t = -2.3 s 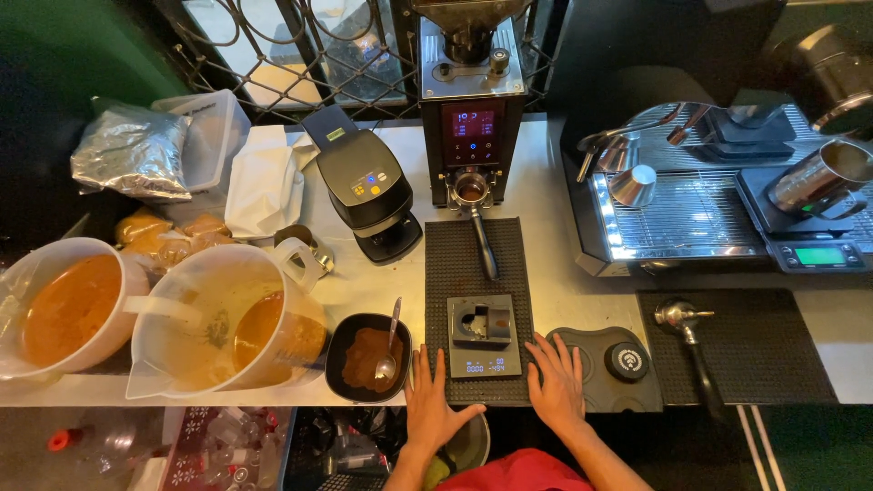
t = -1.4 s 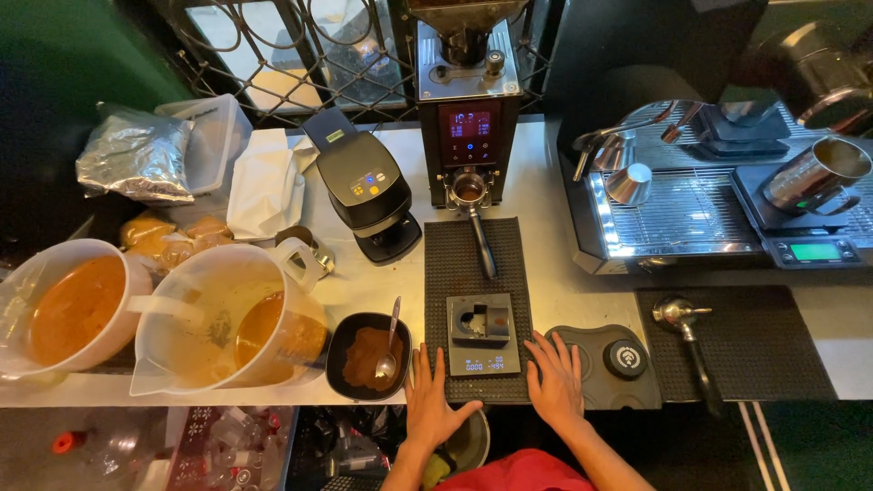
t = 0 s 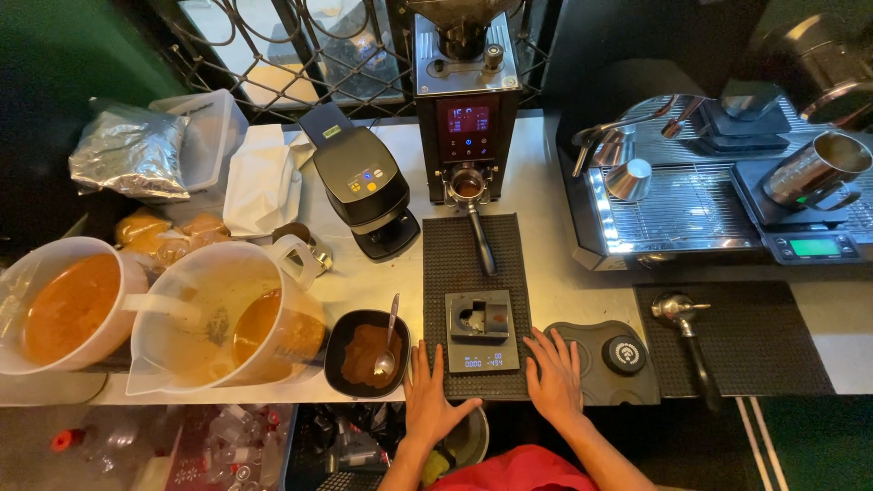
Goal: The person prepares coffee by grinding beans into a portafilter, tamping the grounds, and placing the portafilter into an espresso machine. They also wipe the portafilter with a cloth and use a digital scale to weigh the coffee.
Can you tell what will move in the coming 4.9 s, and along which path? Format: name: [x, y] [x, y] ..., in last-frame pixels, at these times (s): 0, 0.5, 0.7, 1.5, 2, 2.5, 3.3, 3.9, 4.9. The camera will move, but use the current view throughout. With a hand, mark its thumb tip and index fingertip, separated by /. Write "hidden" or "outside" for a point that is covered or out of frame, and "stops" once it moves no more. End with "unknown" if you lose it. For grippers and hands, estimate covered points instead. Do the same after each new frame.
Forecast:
left hand: [482, 399]/[437, 342] [483, 397]/[437, 341] [482, 398]/[436, 343] [479, 399]/[437, 342] [475, 400]/[437, 343] [474, 400]/[437, 344] [422, 314]/[431, 299] [451, 284]/[440, 258] [442, 291]/[443, 268]
right hand: [530, 360]/[524, 340] [529, 359]/[524, 339] [530, 359]/[524, 340] [530, 359]/[524, 341] [531, 360]/[524, 340] [530, 358]/[524, 342] [530, 332]/[524, 309] [520, 289]/[511, 270] [485, 339]/[478, 301]

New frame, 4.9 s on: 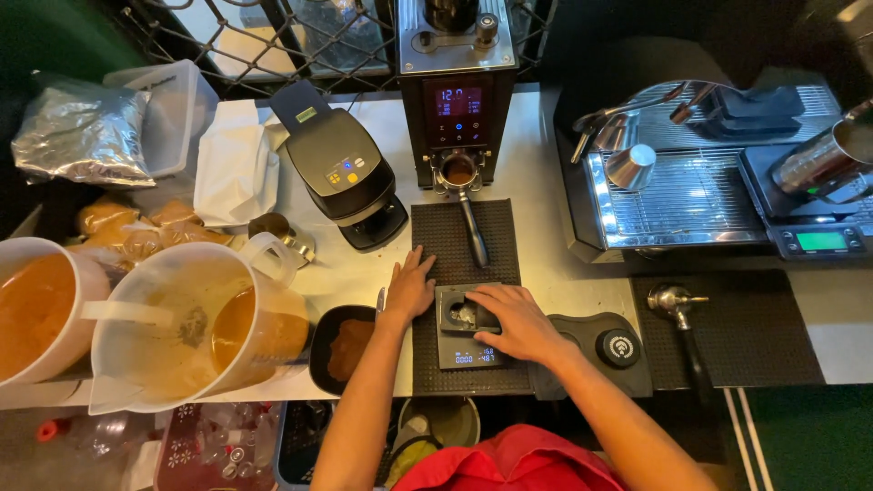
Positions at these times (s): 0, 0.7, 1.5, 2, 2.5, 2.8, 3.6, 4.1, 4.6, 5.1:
left hand: [432, 282]/[433, 258] [435, 280]/[432, 255] [446, 254]/[436, 229] [437, 250]/[435, 229] [407, 280]/[438, 332] [418, 357]/[416, 319] [422, 357]/[429, 326] [423, 347]/[429, 325] stops
right hand: [477, 338]/[469, 298] [514, 292]/[507, 270] [496, 253]/[493, 232] [496, 253]/[493, 230] [530, 293]/[520, 281] [531, 335]/[527, 318] [529, 338]/[519, 317] [526, 338]/[519, 316] stops

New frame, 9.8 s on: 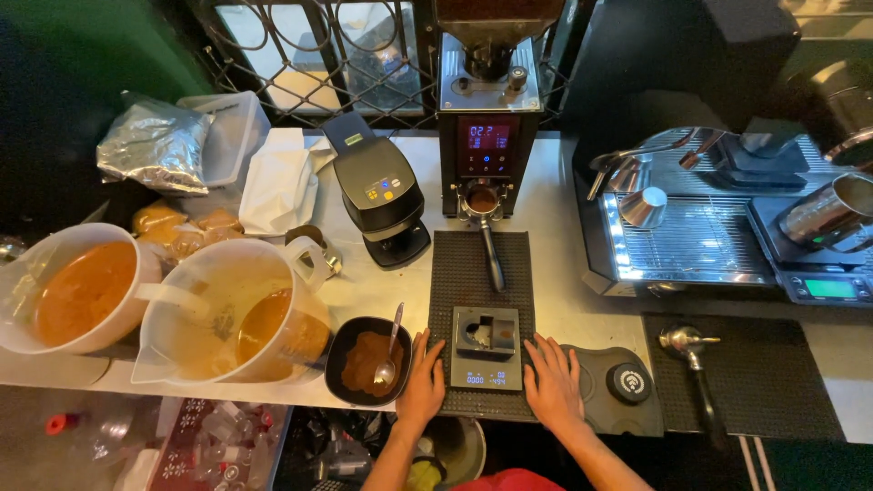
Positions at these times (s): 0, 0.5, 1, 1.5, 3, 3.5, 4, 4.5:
steel portafilter with black handle: [486, 228] [486, 228] [486, 228] [486, 228] [486, 228] [487, 229] [522, 324] [512, 336]
black bowl of coffee grounds: [368, 360] [368, 360] [368, 360] [374, 326] stops
left hand: [439, 361]/[445, 342] [440, 363]/[444, 344] [423, 411]/[427, 400] [388, 369]/[363, 362] [441, 384]/[435, 358] stops
right hand: [527, 367]/[525, 343] [527, 368]/[526, 343] [526, 366]/[526, 343] [529, 365]/[524, 345] [535, 317]/[534, 300] [496, 244]/[491, 262] [538, 325]/[559, 349] [548, 314]/[548, 309]

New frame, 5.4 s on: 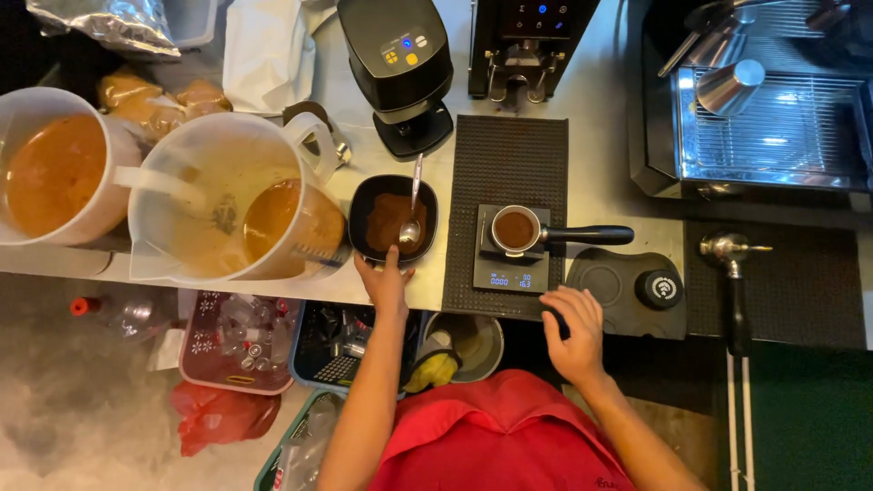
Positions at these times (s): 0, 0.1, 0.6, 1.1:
black bowl of coffee grounds: [393, 218] [392, 219] [433, 308] [457, 311]
metal spoon: [413, 205] [413, 205] [478, 303] [525, 309]
left hand: [393, 248]/[359, 251] [391, 253]/[357, 246] [406, 342]/[385, 295] [427, 341]/[404, 285]
right hand: [547, 310]/[541, 299] [528, 319]/[522, 307] [501, 292]/[496, 268] [556, 312]/[540, 304]

